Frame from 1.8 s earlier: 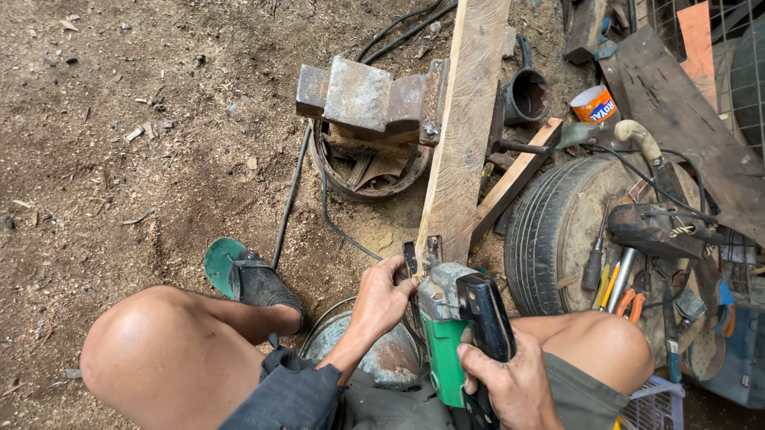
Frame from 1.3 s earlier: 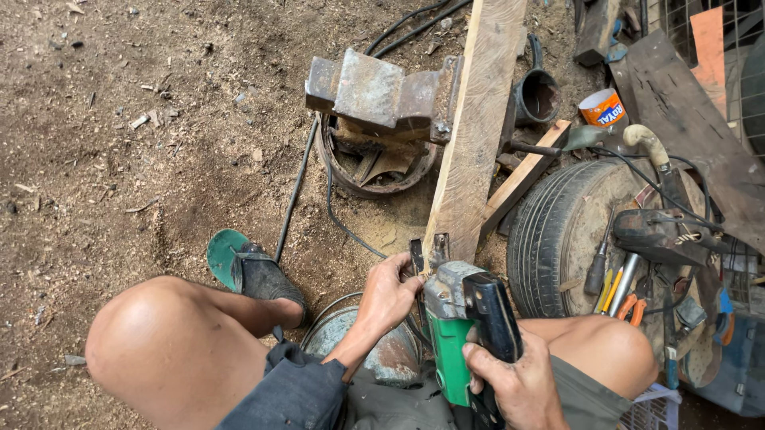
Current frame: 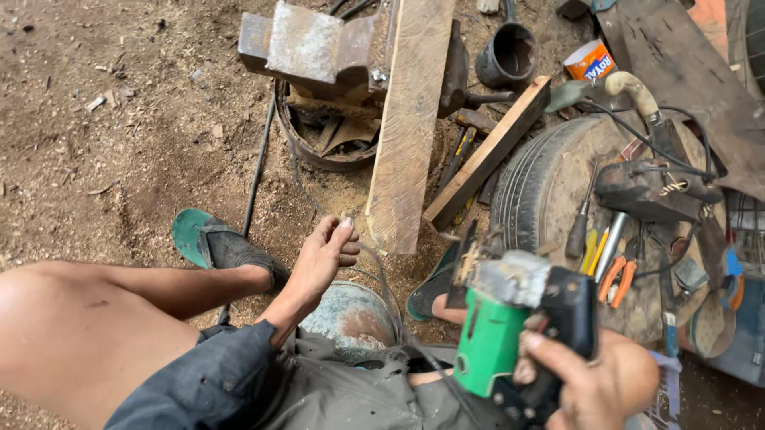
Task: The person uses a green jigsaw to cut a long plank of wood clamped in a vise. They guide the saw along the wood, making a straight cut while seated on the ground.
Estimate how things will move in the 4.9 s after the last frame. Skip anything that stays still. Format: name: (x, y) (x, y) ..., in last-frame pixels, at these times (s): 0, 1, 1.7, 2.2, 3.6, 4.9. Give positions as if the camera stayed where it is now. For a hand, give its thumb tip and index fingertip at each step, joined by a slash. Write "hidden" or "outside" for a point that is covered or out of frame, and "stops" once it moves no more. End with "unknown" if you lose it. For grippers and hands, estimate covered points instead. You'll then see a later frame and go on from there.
green jigsaw: (516, 320) (482, 240) (480, 231) (476, 224) (472, 216) (468, 223)
left hand: (348, 222)/(353, 232) (364, 242)/(345, 237) (413, 234)/(374, 208) (410, 235)/(375, 206) stops
right hand: (529, 343)/(530, 325) (532, 269)/(499, 238) (538, 253)/(504, 231) (548, 234)/(501, 226) (537, 234)/(491, 223) (531, 247)/(484, 228)

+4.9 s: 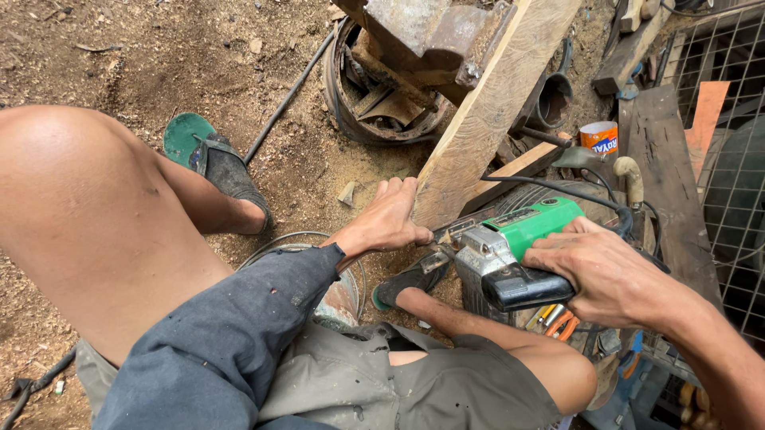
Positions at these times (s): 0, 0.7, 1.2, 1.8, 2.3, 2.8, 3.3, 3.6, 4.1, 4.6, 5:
right hand: (565, 297)/(525, 263) (560, 295)/(527, 270) (564, 296)/(528, 267) (562, 298)/(523, 267) (565, 298)/(529, 271) (568, 301)/(538, 276) (565, 307)/(538, 278) (561, 306)/(538, 283) (562, 311)/(535, 281) (558, 313)/(537, 284) (558, 317)/(534, 282)

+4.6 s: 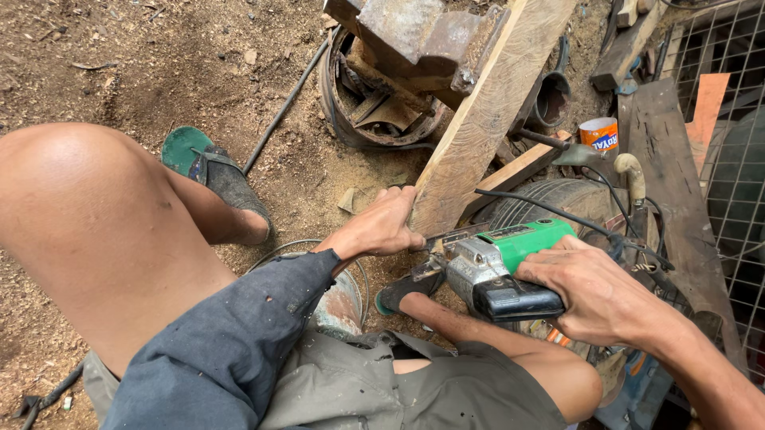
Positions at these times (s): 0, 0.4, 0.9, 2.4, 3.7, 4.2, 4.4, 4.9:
green jigsaw: (502, 266) (502, 267) (503, 270) (496, 286) (509, 296) (509, 293) (513, 296) (529, 313)
left hand: (423, 245)/(407, 212) (423, 245)/(407, 210) (423, 244)/(408, 215) (414, 239)/(402, 224) (439, 262)/(414, 210) (436, 248)/(411, 207) (435, 242)/(403, 202) (409, 219)/(401, 206)
right hand: (559, 318)/(536, 289) (559, 321)/(534, 287) (555, 327)/(529, 290) (535, 331)/(510, 303) (519, 339)/(521, 314) (517, 338)/(522, 311) (525, 346)/(528, 327) (544, 365)/(541, 341)

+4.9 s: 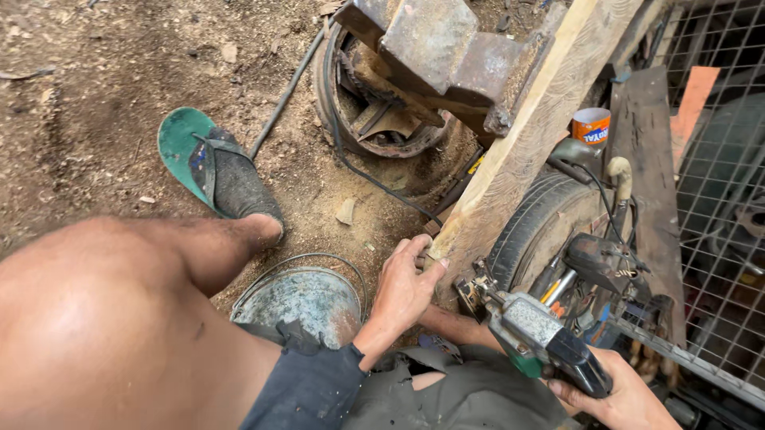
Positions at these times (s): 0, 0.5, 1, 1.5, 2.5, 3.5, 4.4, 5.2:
green jigsaw: (540, 337) (532, 337) (544, 340) (539, 337) (542, 338) (528, 354) stops
left hand: (444, 263)/(430, 241) (467, 304)/(430, 235) (468, 298)/(436, 235) (470, 300)/(440, 243) (468, 298)/(426, 248) (466, 301)/(435, 250) (467, 290)/(437, 254) (470, 298)/(437, 255)
right hand: (556, 389)/(550, 363) (553, 388)/(547, 365) (555, 385)/(555, 357) (554, 383)/(556, 352) (565, 383)/(561, 359) (542, 396)/(543, 380) (534, 383)/(539, 385) (534, 383)/(537, 383)

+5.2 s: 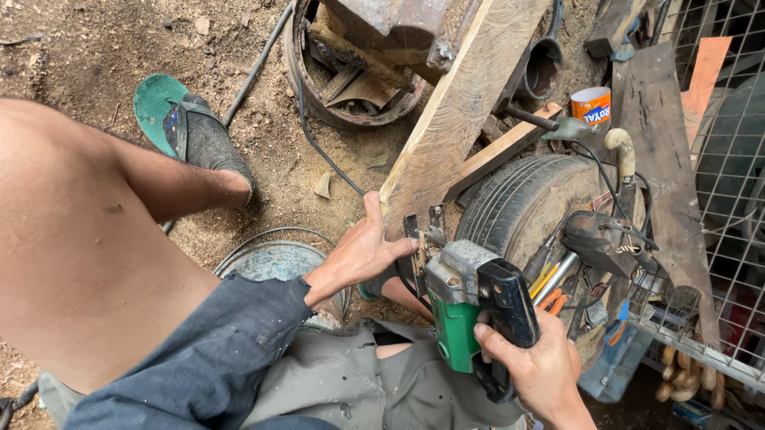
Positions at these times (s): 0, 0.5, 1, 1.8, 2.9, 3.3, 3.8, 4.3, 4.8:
green jigsaw: (473, 299) (475, 301) (485, 279) (482, 267) (478, 265) (476, 264) (474, 264) stops
right hand: (477, 326)/(485, 330) (483, 331)/(488, 327) (508, 324)/(506, 309) (512, 318)/(506, 298) (511, 314)/(507, 299) (507, 311)/(506, 298) (506, 312)/(494, 291) stops

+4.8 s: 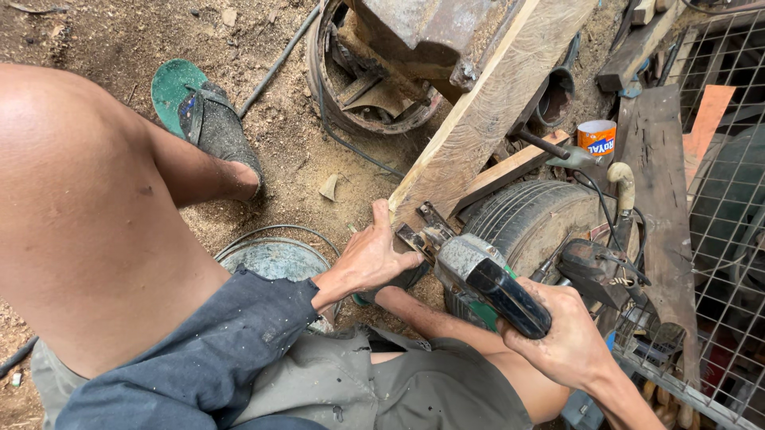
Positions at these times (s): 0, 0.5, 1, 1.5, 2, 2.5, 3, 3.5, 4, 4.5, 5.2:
green jigsaw: (482, 278) (479, 277) (478, 277) (477, 277) (477, 282) (472, 286) (464, 293) (459, 291) (452, 291) (448, 290) (446, 284)
left hand: (416, 257)/(386, 207) (412, 254)/(384, 208) (409, 251)/(385, 213) (408, 248)/(384, 209) (412, 241)/(389, 210) (412, 235)/(390, 213) (406, 223)/(393, 211) (403, 211)/(392, 214) (399, 209)/(390, 211) stops
right hand: (509, 331)/(503, 314) (506, 331)/(498, 311) (500, 328)/(495, 303) (498, 327)/(492, 303) (493, 327)/(493, 314) (486, 328)/(487, 318) (475, 326)/(478, 325) (467, 324)/(469, 321) (459, 319)/(462, 309) (456, 316)/(455, 314) (451, 308)/(454, 305)

